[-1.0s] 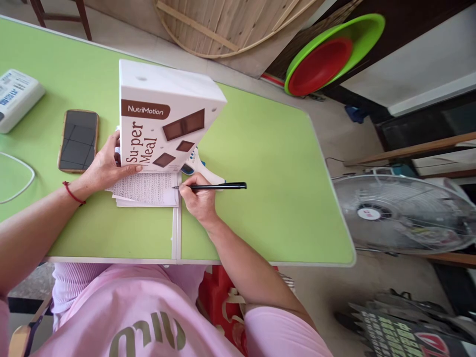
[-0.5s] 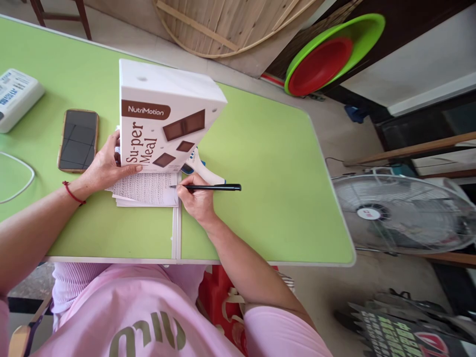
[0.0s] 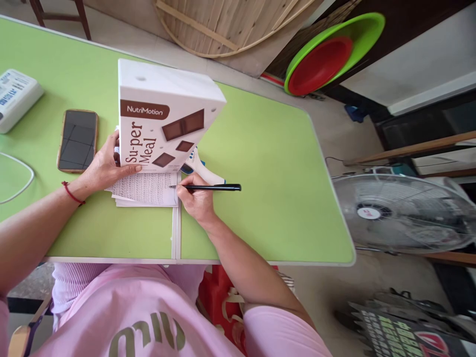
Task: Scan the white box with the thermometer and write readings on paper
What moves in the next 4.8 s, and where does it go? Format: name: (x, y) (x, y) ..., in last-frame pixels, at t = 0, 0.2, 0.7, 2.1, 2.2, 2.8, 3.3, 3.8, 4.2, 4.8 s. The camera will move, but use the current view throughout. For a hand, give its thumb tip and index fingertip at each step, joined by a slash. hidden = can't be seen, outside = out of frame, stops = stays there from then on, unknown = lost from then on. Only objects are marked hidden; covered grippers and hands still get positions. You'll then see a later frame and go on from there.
white NutriMotion Super Meal box: (163, 121) (163, 120) (162, 119) (163, 120) (163, 120) (163, 120) (163, 119) (162, 115) (159, 113) (158, 112)
black pen: (207, 187) (213, 188) (229, 173) (147, 182) stops
white and blue infrared thermometer: (202, 169) (202, 169) (202, 169) (195, 165) (195, 165) (206, 156) (205, 172) (180, 181) stops
right hand: (176, 184)/(180, 190) (180, 183)/(182, 186) (189, 182)/(185, 176) (186, 178)/(192, 160) (189, 177)/(194, 160) (195, 172)/(207, 155) (199, 180)/(190, 175) (168, 198)/(173, 195) stops

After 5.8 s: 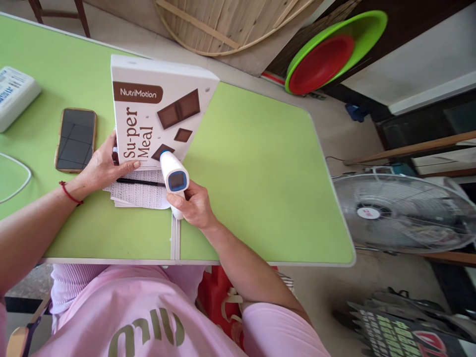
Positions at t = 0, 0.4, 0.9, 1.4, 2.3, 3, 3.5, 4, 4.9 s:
white and blue infrared thermometer: (174, 179) (175, 180) (175, 179) (176, 180) (176, 180) (175, 180) (174, 180) (174, 180) (198, 169)
right hand: (162, 196)/(171, 195) (162, 195)/(169, 194) (163, 196)/(170, 194) (163, 197)/(173, 194) (164, 197)/(172, 196) (163, 198)/(172, 194) (161, 198)/(170, 193) (162, 198)/(173, 194) (193, 179)/(199, 166)

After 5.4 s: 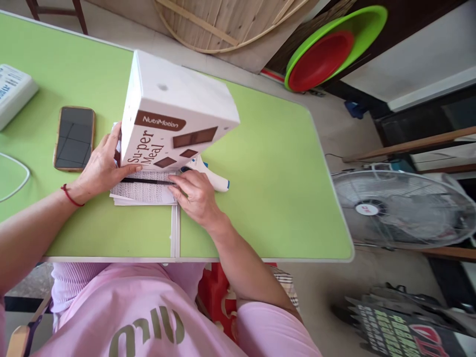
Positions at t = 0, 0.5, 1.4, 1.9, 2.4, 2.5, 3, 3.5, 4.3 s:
white NutriMotion Super Meal box: (171, 117) (164, 127) (161, 125) stops
black pen: (149, 180) (150, 181) (218, 183) (211, 178) (214, 190) (213, 190) (207, 194) stops
left hand: (140, 167)/(128, 132) (139, 158)/(108, 134) (154, 190)/(154, 183) (147, 192)/(157, 185) (147, 194)/(159, 186) (146, 196)/(157, 187) (150, 197)/(158, 190) stops
right hand: (170, 184)/(164, 180) (171, 186)/(168, 186) (176, 179)/(180, 178) (174, 175)/(176, 173) (175, 180)/(179, 184) (175, 182)/(178, 186) (170, 183)/(176, 189) stops

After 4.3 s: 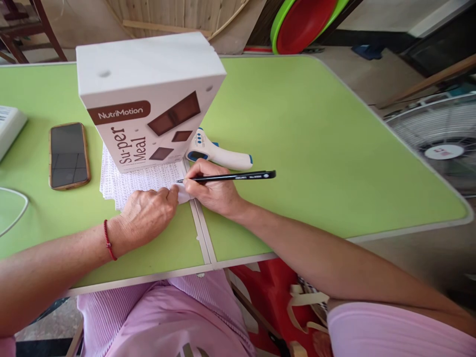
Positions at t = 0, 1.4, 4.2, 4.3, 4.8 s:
black pen: (227, 178) (236, 173) (158, 192) stops
white and blue infrared thermometer: (214, 152) (214, 152) (224, 124) (250, 130) (190, 177)
left hand: (163, 202)/(167, 192) (160, 201)/(169, 190) (150, 154)/(121, 115) (148, 148)/(127, 117) (152, 146)/(130, 121)
right hand: (180, 180)/(189, 184) (185, 178)/(194, 181) (209, 152)/(213, 135) (216, 158)/(214, 143) (183, 194)/(182, 195)

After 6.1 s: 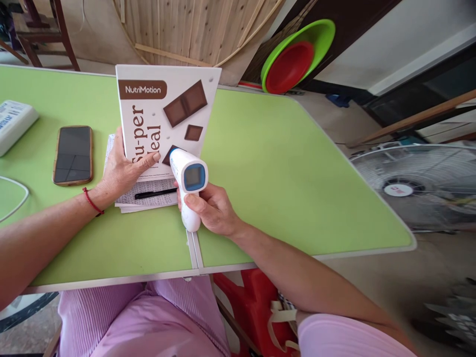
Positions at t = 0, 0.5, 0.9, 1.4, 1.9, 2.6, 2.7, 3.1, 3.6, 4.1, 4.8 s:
white NutriMotion Super Meal box: (166, 121) (170, 113) (156, 102) (157, 108) (158, 114) stops
black pen: (158, 193) (158, 193) (158, 193) (158, 193) (168, 178) (215, 173) stops
white and blue infrared thermometer: (190, 181) (192, 182) (198, 159) (198, 164) (206, 163) stops
left hand: (159, 159)/(139, 132) (159, 156)/(139, 130) (148, 147)/(123, 111) unknown
right hand: (180, 195)/(180, 201) (182, 199)/(179, 199) (192, 179)/(194, 154) (203, 171)/(198, 158) (188, 181)/(188, 186) (188, 183)/(190, 186) stops

